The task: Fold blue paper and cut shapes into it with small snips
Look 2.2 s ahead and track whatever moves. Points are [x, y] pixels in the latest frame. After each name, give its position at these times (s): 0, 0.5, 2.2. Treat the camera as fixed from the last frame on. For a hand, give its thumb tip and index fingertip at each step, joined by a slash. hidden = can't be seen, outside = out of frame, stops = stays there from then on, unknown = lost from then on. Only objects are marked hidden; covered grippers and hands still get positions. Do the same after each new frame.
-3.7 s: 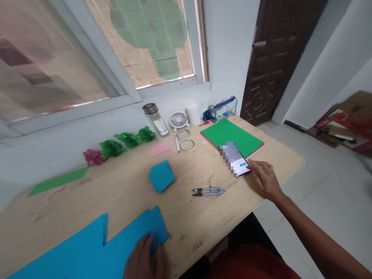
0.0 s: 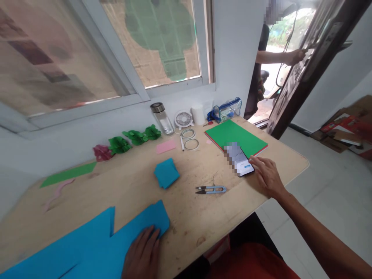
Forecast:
long blue paper strip: [119, 248] [108, 260] [156, 237]
left hand: [156, 248]/[160, 234] [152, 249]/[153, 236] [191, 237]/[190, 227]
right hand: [256, 172]/[250, 158] [225, 220]/[213, 208] [257, 189]/[253, 172]

